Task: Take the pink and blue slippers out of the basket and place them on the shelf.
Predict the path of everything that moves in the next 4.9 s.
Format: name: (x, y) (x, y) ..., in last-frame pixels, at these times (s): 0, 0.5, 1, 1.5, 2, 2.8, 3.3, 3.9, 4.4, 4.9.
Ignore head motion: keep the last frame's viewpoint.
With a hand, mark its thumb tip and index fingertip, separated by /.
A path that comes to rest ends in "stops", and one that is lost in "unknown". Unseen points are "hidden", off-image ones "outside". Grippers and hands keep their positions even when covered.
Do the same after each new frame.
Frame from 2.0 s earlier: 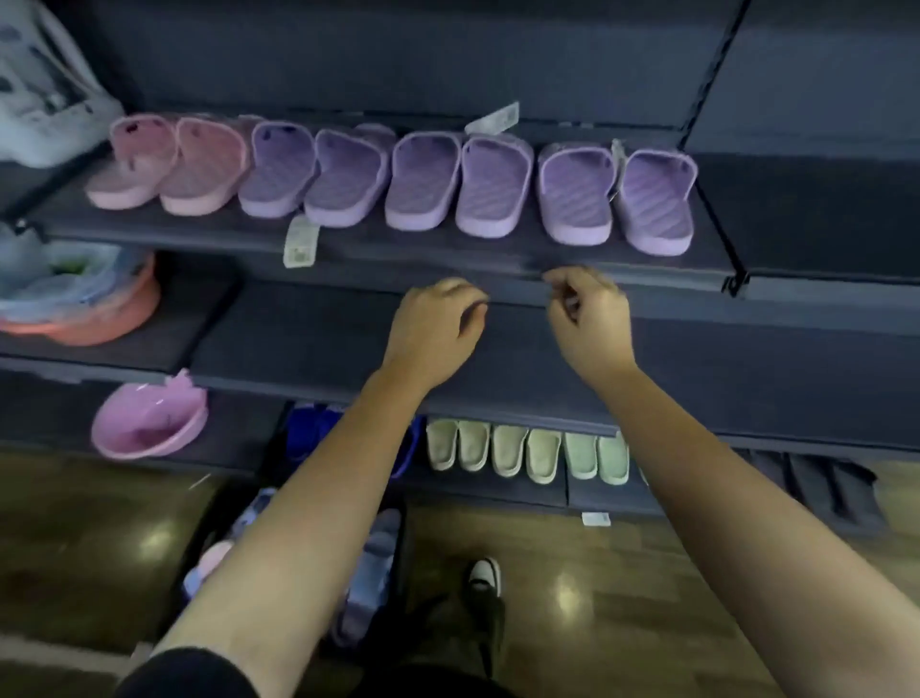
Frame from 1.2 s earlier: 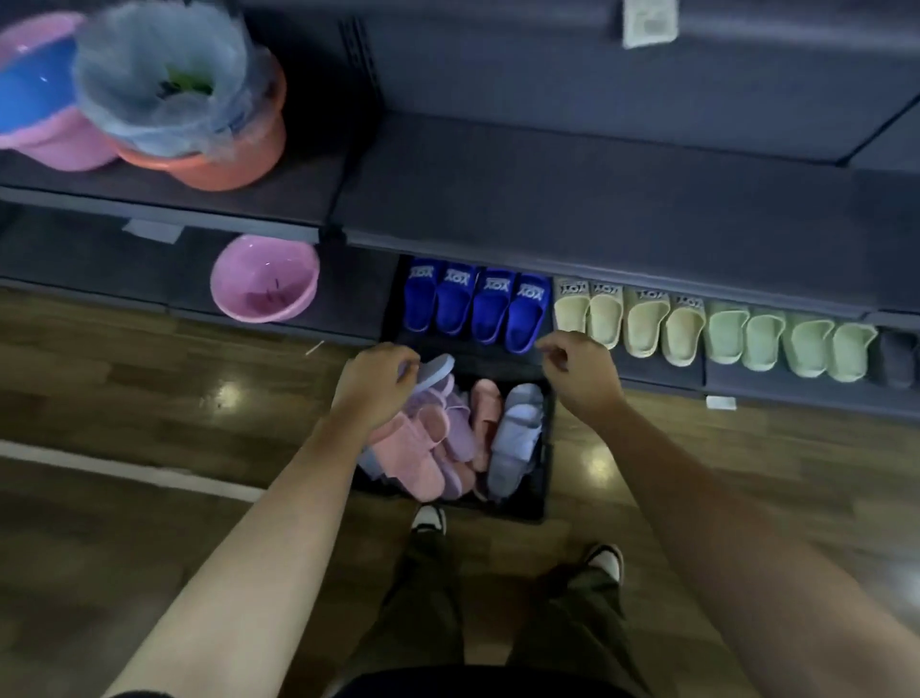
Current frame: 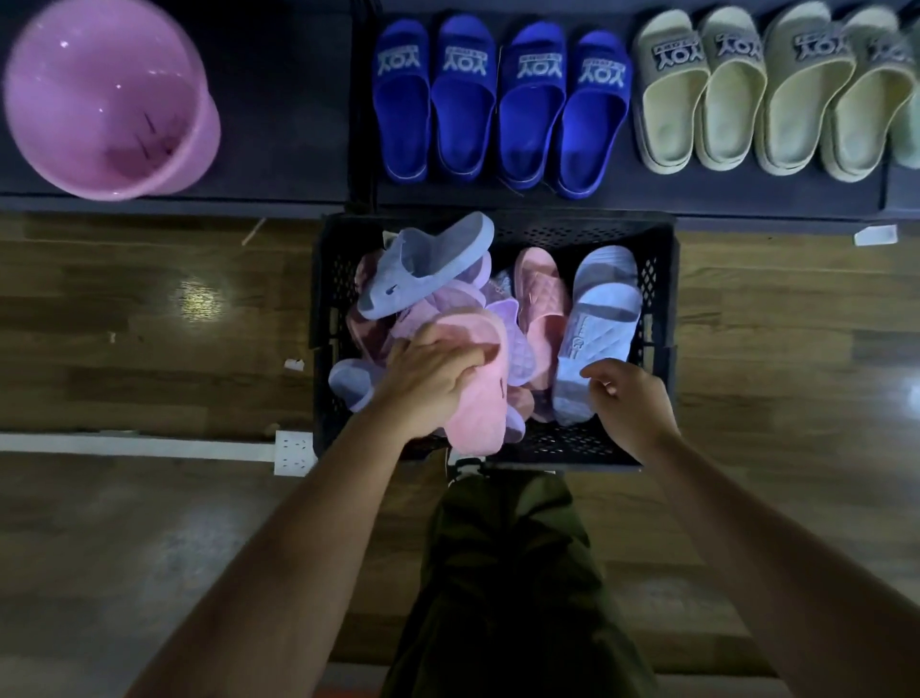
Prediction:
pair of pink quilted slippers: (469, 377) (401, 352) (399, 341) (398, 341) (295, 345) (204, 393) (187, 412) (197, 439) (199, 438) (221, 408)
pair of light blue quilted slippers: (420, 276) (420, 276) (420, 276) (420, 276) (420, 276) (420, 276) (401, 339) (398, 369) (402, 382) (461, 335)
left hand: (472, 365)/(491, 350) (433, 338)/(406, 320) (440, 363)/(443, 338) (415, 361)/(413, 338) (292, 329)/(282, 330) (146, 361)/(161, 390) (132, 387)/(151, 405) (137, 420)/(163, 427) (144, 424)/(171, 432) (162, 385)/(184, 387)
right hand: (598, 382)/(581, 373) (592, 380)/(576, 371) (585, 372)/(569, 365) (604, 363)/(584, 356) (557, 351)/(538, 345) (436, 302)/(424, 299) (365, 303)/(360, 294) (380, 443)/(373, 388) (392, 386)/(378, 384) (475, 316)/(461, 309)

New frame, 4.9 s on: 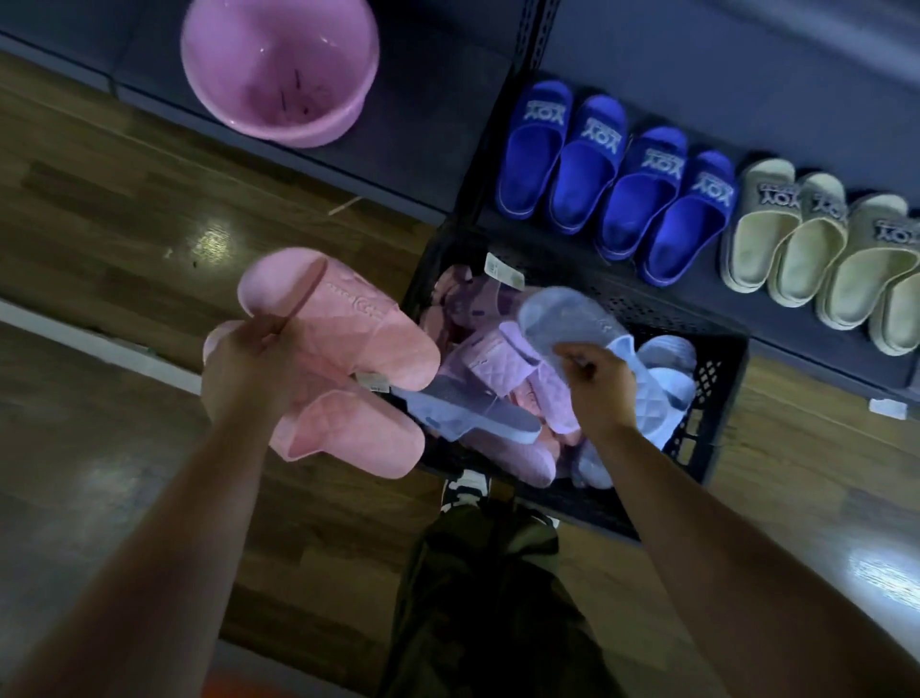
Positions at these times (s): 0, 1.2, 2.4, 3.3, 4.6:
pair of pink quilted slippers: (335, 364) (312, 368) (313, 351) hidden hidden
pair of light blue quilted slippers: (546, 371) (461, 400) (520, 386) hidden hidden
left hand: (286, 323)/(296, 331) (273, 338)/(283, 349) (282, 302)/(292, 314) unknown
right hand: (570, 360)/(558, 348) (514, 396)/(522, 394) (589, 360)/(608, 359) unknown

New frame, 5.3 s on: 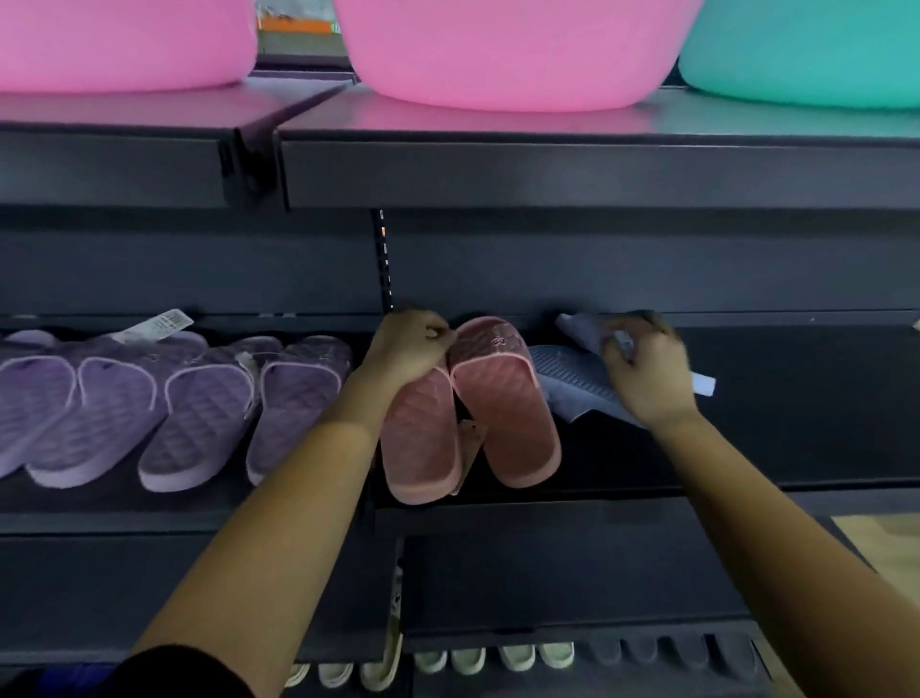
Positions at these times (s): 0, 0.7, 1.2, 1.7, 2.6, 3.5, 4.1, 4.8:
pair of pink quilted slippers: (469, 410) (420, 411) (425, 414) (419, 408) stops
pair of light blue quilted slippers: (604, 371) (617, 375) (617, 375) (634, 379) (661, 357) (614, 406) (613, 406) hidden
left hand: (454, 333)/(449, 334) (407, 373)/(411, 335) (437, 332)/(436, 326) (554, 343)/(530, 321) (608, 279)/(576, 292) (568, 369)/(555, 352) (558, 366)/(535, 366) outside
right hand: (614, 339)/(607, 332) (493, 365)/(487, 348) (504, 346)/(503, 335) (650, 350)/(641, 324) (718, 337)/(706, 336) (660, 365)/(654, 358) (638, 364)/(634, 350) outside

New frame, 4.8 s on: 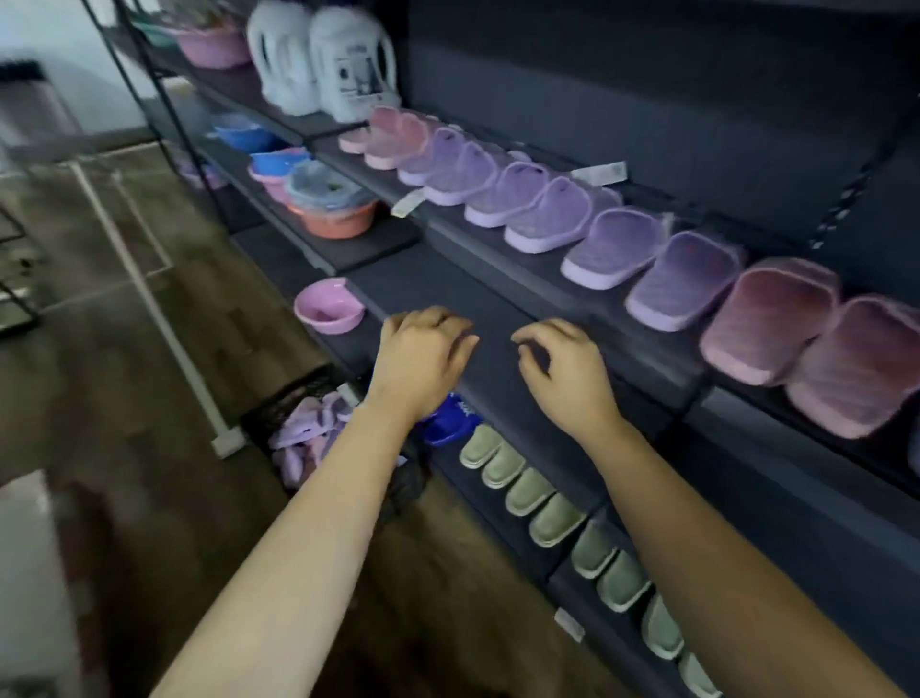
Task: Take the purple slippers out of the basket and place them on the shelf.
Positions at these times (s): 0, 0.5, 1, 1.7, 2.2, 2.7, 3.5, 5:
pair of purple quilted slippers: (298, 439) (298, 439) (298, 439) (298, 439) (307, 439) (293, 449) (283, 443) (287, 404)
pair of purple quilted slippers: (333, 414) (333, 414) (333, 414) (333, 414) (333, 414) (333, 414) (333, 414) (320, 433)
left hand: (471, 338)/(464, 329) (273, 337)/(283, 332) (265, 312)/(273, 314) (292, 383)/(297, 384) (309, 431)/(322, 423) (287, 450)/(292, 445) (294, 443)/(298, 442) (301, 383)/(305, 383)
right hand: (528, 350)/(518, 341) (355, 351)/(351, 350) (341, 336)/(340, 336) (323, 403)/(323, 402) (335, 449)/(336, 447) (335, 461)/(336, 458) (348, 457)/(348, 455) (335, 410)/(336, 411)

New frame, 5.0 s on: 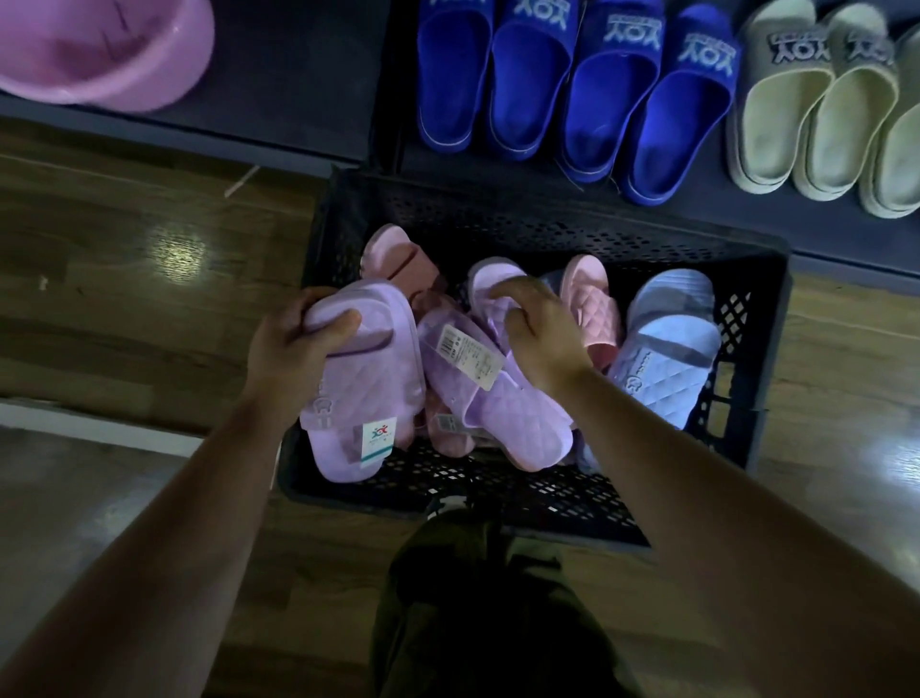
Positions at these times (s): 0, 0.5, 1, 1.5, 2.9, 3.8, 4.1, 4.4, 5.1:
pair of purple quilted slippers: (364, 379) (363, 377) (368, 383) (410, 322) hidden hidden hidden hidden hidden
pair of purple quilted slippers: (499, 370) (507, 373) (513, 392) (724, 311) hidden hidden hidden hidden hidden
left hand: (357, 312)/(352, 299) (365, 310)/(356, 305) (375, 318)/(363, 305) (424, 113)/(402, 107) unknown
right hand: (514, 304)/(493, 299) (464, 343)/(482, 322) (472, 381)/(496, 331) (760, 248)/(825, 239) unknown

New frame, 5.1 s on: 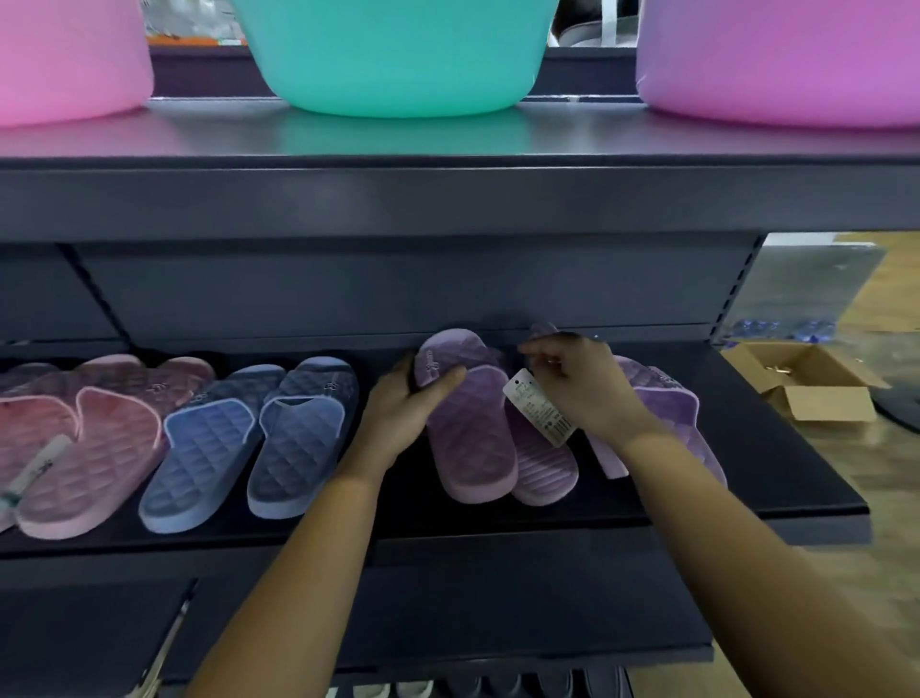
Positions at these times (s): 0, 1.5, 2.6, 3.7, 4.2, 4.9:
pair of purple quilted slippers: (489, 420) (409, 392) (424, 441) (434, 440) (422, 438) (422, 438)
pair of purple quilted slippers: (647, 417) (647, 417) (647, 417) (647, 417) (630, 417) (638, 434)
left hand: (464, 370)/(448, 359) (331, 291)/(358, 314) (358, 370)/(359, 347) (392, 393)/(401, 374) (556, 383)/(552, 360) (594, 396)/(575, 385)
right hand: (541, 358)/(518, 349) (486, 372)/(462, 350) (502, 410)/(490, 389) (505, 400)/(492, 381) (698, 410)/(661, 377) (719, 401)/(700, 383)

